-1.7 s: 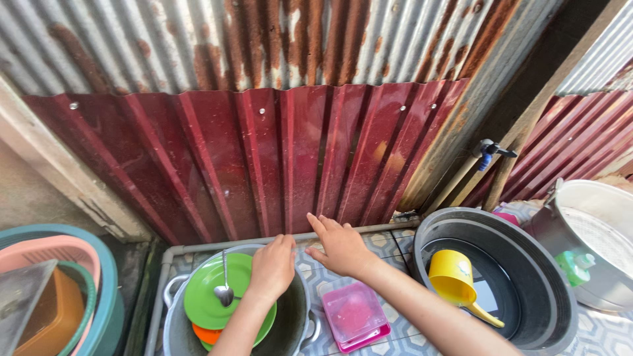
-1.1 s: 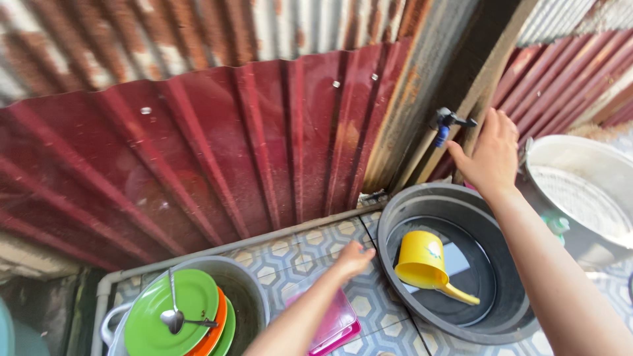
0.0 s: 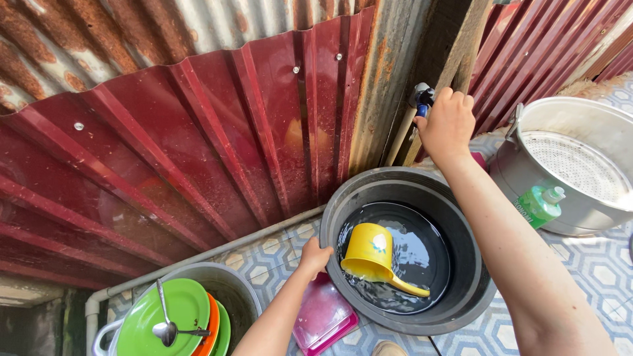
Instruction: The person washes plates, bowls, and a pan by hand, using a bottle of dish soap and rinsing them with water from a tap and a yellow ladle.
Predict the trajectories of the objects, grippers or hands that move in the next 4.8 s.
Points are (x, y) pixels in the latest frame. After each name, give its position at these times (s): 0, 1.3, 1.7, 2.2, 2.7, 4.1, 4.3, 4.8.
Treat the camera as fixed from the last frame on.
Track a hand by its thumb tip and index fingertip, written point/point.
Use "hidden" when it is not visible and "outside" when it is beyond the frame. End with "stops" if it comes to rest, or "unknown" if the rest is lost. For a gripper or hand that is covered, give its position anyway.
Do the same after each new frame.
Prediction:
black plastic basin: (408, 251) (421, 245) (414, 240) stops
yellow ladle: (369, 253) (385, 254) (413, 226) (379, 251) (342, 217) (479, 167) (483, 165) (383, 193)
clear plastic lid: (321, 311) (321, 311) (321, 311) (306, 273) (306, 264) (370, 210) (476, 296) (337, 298)
left hand: (330, 249)/(325, 245) (348, 259)/(345, 246) outside/(307, 286) (323, 313)/(304, 280) (307, 285)/(309, 284) (340, 220)/(344, 201) (435, 270)/(437, 262) (345, 262)/(349, 259)
right hand: (417, 119)/(443, 101) (403, 291)/(403, 279) (428, 254)/(435, 250) (399, 276)/(400, 277) (373, 248)/(381, 246) (487, 223)/(495, 225) (488, 214)/(493, 214) (408, 237)/(416, 237)

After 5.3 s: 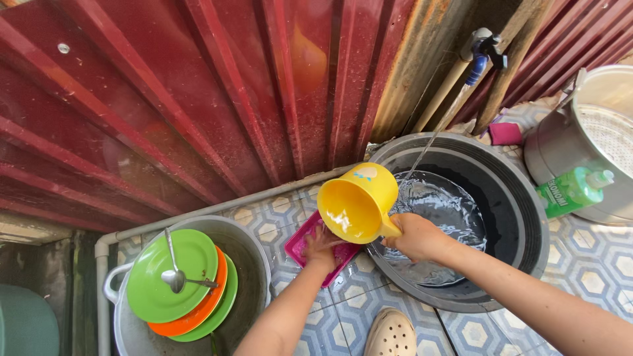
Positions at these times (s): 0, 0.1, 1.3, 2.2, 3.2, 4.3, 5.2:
yellow ladle: (358, 203) (356, 204) (332, 208) (448, 222) (414, 211) stops
pink plastic container: (320, 249) (320, 251) (313, 246) (305, 242) (335, 269) (331, 278) outside
pink sponge: (318, 247) (318, 249) hidden (283, 245) (335, 275) (323, 278) (323, 278)
green dish soap bottle: (572, 192) (572, 192) (572, 192) (572, 192) (561, 194) (614, 193) (262, 266)
left hand: (334, 258)/(340, 229) (329, 257)/(341, 230) (331, 265)/(336, 254) (311, 218)/(314, 213) (344, 302)/(335, 262) (300, 276)/(290, 249) (270, 288)/(247, 261)
right hand: (384, 243)/(392, 241) (383, 243)/(391, 241) (369, 248)/(368, 241) (450, 254)/(454, 256) (568, 192)/(605, 174) outside (326, 243)/(322, 224)

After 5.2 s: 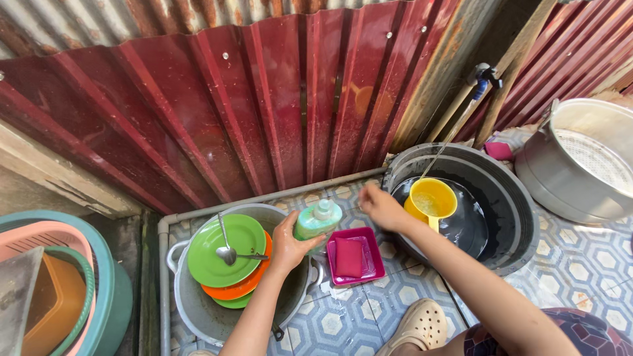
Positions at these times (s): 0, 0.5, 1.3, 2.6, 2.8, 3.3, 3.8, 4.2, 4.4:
pink sponge: (348, 257) (341, 270) (334, 269) stops
green dish soap bottle: (316, 222) (318, 221) (331, 226) (354, 263) (381, 240) (407, 225) (403, 218) stops
left hand: (325, 236)/(307, 216) (328, 235)/(312, 219) (338, 234)/(325, 214) (317, 206)/(333, 211) (306, 204)/(314, 203) (319, 221)/(318, 214) stops
right hand: (361, 213)/(357, 200) (360, 305)/(334, 254) (337, 245)/(335, 212) (359, 278)/(345, 261) (374, 257)/(364, 236) (400, 227)/(394, 224) (390, 219)/(387, 220) stops

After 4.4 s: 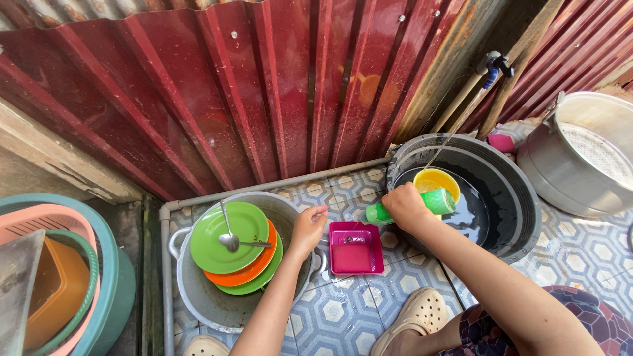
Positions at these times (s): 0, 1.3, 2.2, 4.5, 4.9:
green dish soap bottle: (411, 208) (412, 207) (406, 232) (538, 231) (538, 231)
left hand: (326, 214)/(326, 208) (328, 216)/(328, 209) (354, 197)/(357, 183) (282, 187)/(280, 175) (214, 231)/(210, 224)
right hand: (396, 207)/(393, 209) (396, 207)/(395, 209) (406, 246)/(401, 227) (500, 168)/(518, 149) (435, 181)/(444, 202)

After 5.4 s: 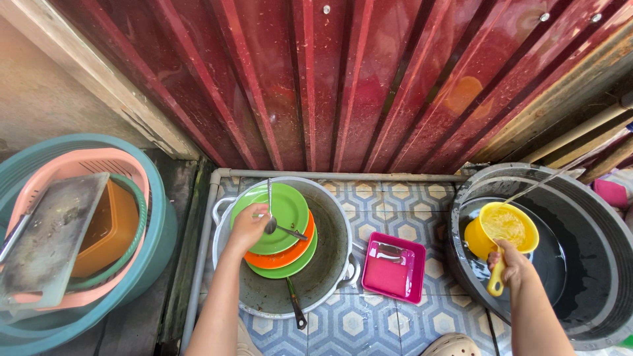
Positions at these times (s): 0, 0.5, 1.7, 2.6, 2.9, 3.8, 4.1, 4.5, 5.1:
yellow ladle: (502, 231) (517, 181) (353, 207) (498, 252) (488, 235) (341, 189) (303, 201) (293, 203) (530, 237)
left hand: (269, 216)/(268, 207) (332, 206)/(333, 198) (339, 240)/(337, 244) (258, 232)/(239, 226) (252, 231)/(233, 226) (313, 218)/(314, 218) (301, 230)/(303, 232) (304, 227)/(304, 229) (258, 231)/(235, 220)
right hand: (493, 234)/(489, 243) (507, 208)/(512, 214) (375, 248)/(382, 246) (483, 269)/(489, 272) (480, 251)/(487, 261) (356, 222)/(366, 209) (319, 237)/(328, 227) (324, 248)/(321, 240) (505, 254)/(520, 260)

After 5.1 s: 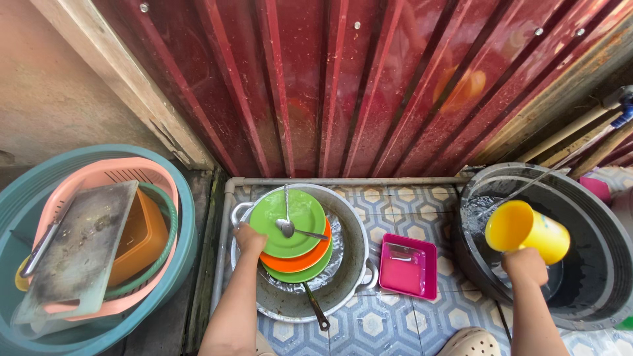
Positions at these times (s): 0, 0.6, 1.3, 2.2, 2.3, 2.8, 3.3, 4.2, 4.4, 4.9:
yellow ladle: (527, 232) (494, 228) stops
green plate: (287, 223) (279, 228) (266, 208) (353, 195) (363, 194) (412, 209) (412, 212) (403, 206) stops
pair of metal spoons: (287, 227) (278, 227) (300, 226) (404, 216) (404, 226) (441, 219) (439, 219) (435, 211) stops
cream plate with brown rim: hidden hidden (294, 221) (294, 221) (294, 221) (294, 221) (294, 221) (287, 206) (292, 195) (370, 196)
left hand: (267, 235)/(243, 225) (257, 233)/(238, 220) (250, 202)/(245, 180) (312, 195)/(314, 192) (325, 195)/(327, 193) (379, 215)/(374, 212) (389, 223)/(374, 215) (267, 207)/(260, 200) (272, 196)/(270, 190) (344, 198)/(334, 191)
right hand: (507, 249)/(521, 254) (297, 245)/(274, 213) (313, 237)/(314, 226) (405, 233)/(401, 232) (408, 240)/(405, 239) (438, 240)/(447, 221) (431, 238)/(443, 222) (347, 208)/(346, 199) (339, 202)/(341, 192) (393, 206)/(394, 194)

